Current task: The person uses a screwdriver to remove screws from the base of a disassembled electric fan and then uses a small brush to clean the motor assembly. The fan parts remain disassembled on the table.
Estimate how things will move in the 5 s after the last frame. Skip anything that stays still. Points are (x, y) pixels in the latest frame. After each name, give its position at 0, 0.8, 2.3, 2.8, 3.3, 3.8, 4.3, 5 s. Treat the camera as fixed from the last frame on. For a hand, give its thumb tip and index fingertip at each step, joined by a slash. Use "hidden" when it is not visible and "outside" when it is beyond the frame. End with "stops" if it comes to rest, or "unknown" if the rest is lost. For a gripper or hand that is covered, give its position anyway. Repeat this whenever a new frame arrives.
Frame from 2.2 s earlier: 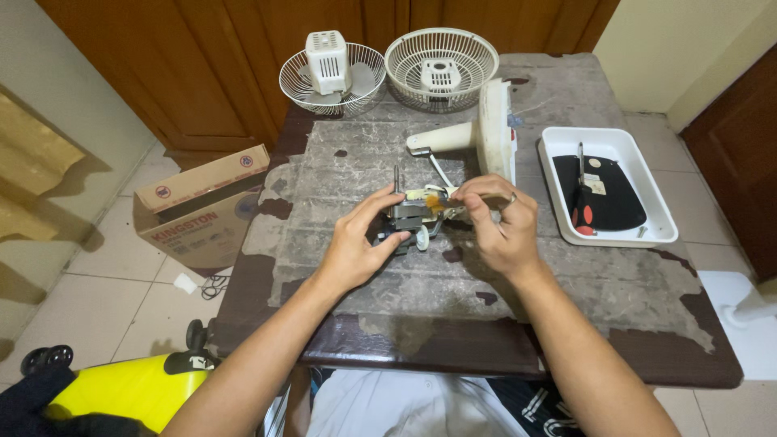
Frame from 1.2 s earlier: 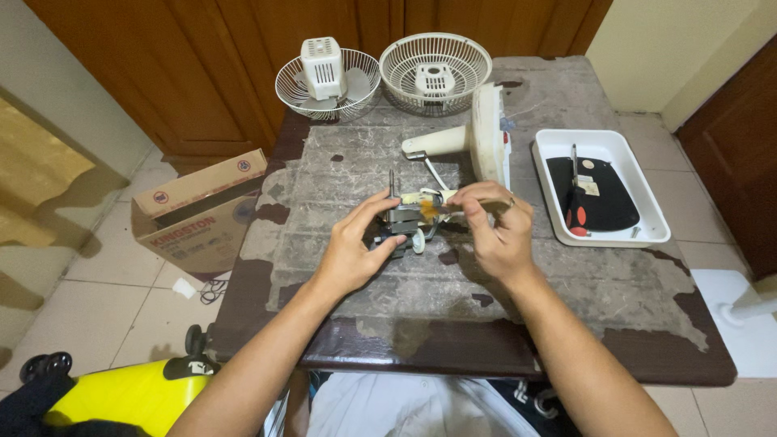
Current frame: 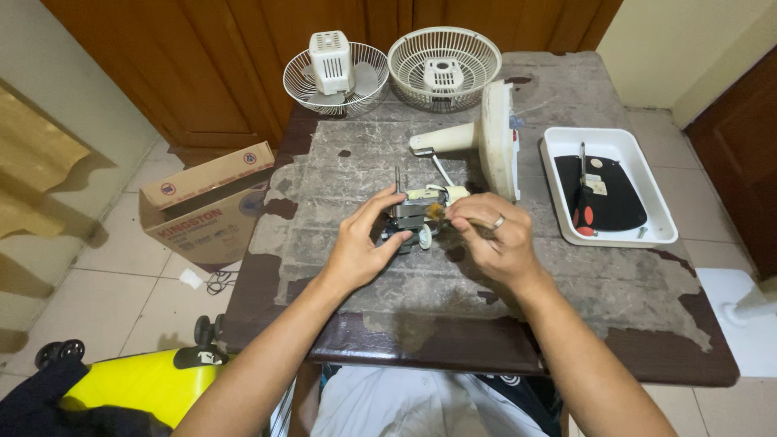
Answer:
small brush with orange bristles: (459, 216) (459, 217) (450, 218) (446, 217) (435, 223) stops
left hand: (408, 236)/(401, 195) (409, 238)/(403, 198) (410, 237)/(403, 196) (410, 237)/(405, 197) (409, 236)/(403, 195) (409, 235)/(393, 206) stops
right hand: (453, 215)/(455, 215) (456, 213)/(457, 214) (453, 215)/(453, 216) (450, 218)/(450, 216) (439, 226)/(440, 223) (437, 222)/(436, 220) (432, 224)/(434, 223) (429, 220)/(431, 218)

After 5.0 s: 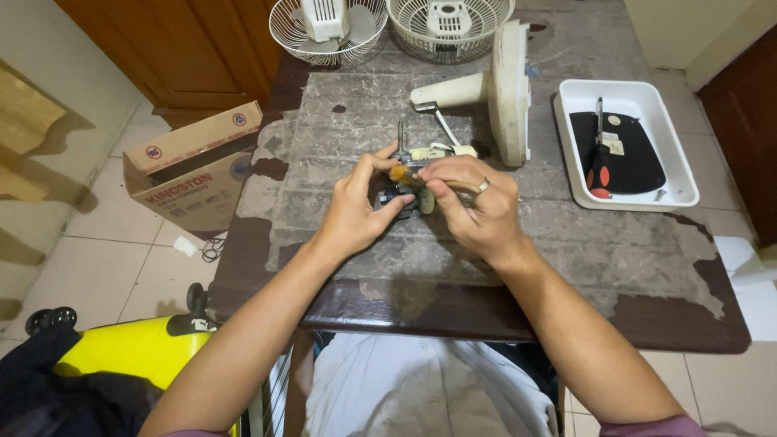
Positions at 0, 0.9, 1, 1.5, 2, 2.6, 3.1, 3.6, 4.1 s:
right hand: (428, 177)/(431, 175) (429, 179)/(431, 178) (430, 179)/(432, 178) (428, 178)/(430, 177) (431, 179)/(433, 181) (441, 176)/(442, 178) stops

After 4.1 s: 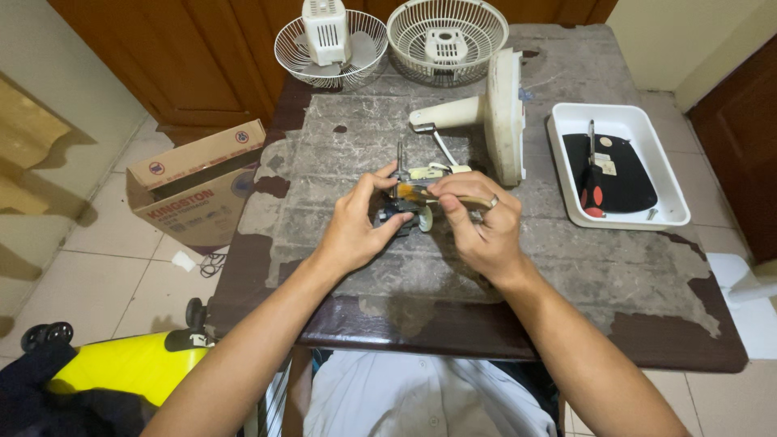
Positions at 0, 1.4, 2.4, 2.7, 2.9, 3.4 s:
small brush with orange bristles: (436, 195) (440, 197) (467, 192) (469, 190) (461, 193) (470, 191)
right hand: (440, 194)/(440, 193) (446, 197)/(444, 197) (464, 183)/(463, 187) stops

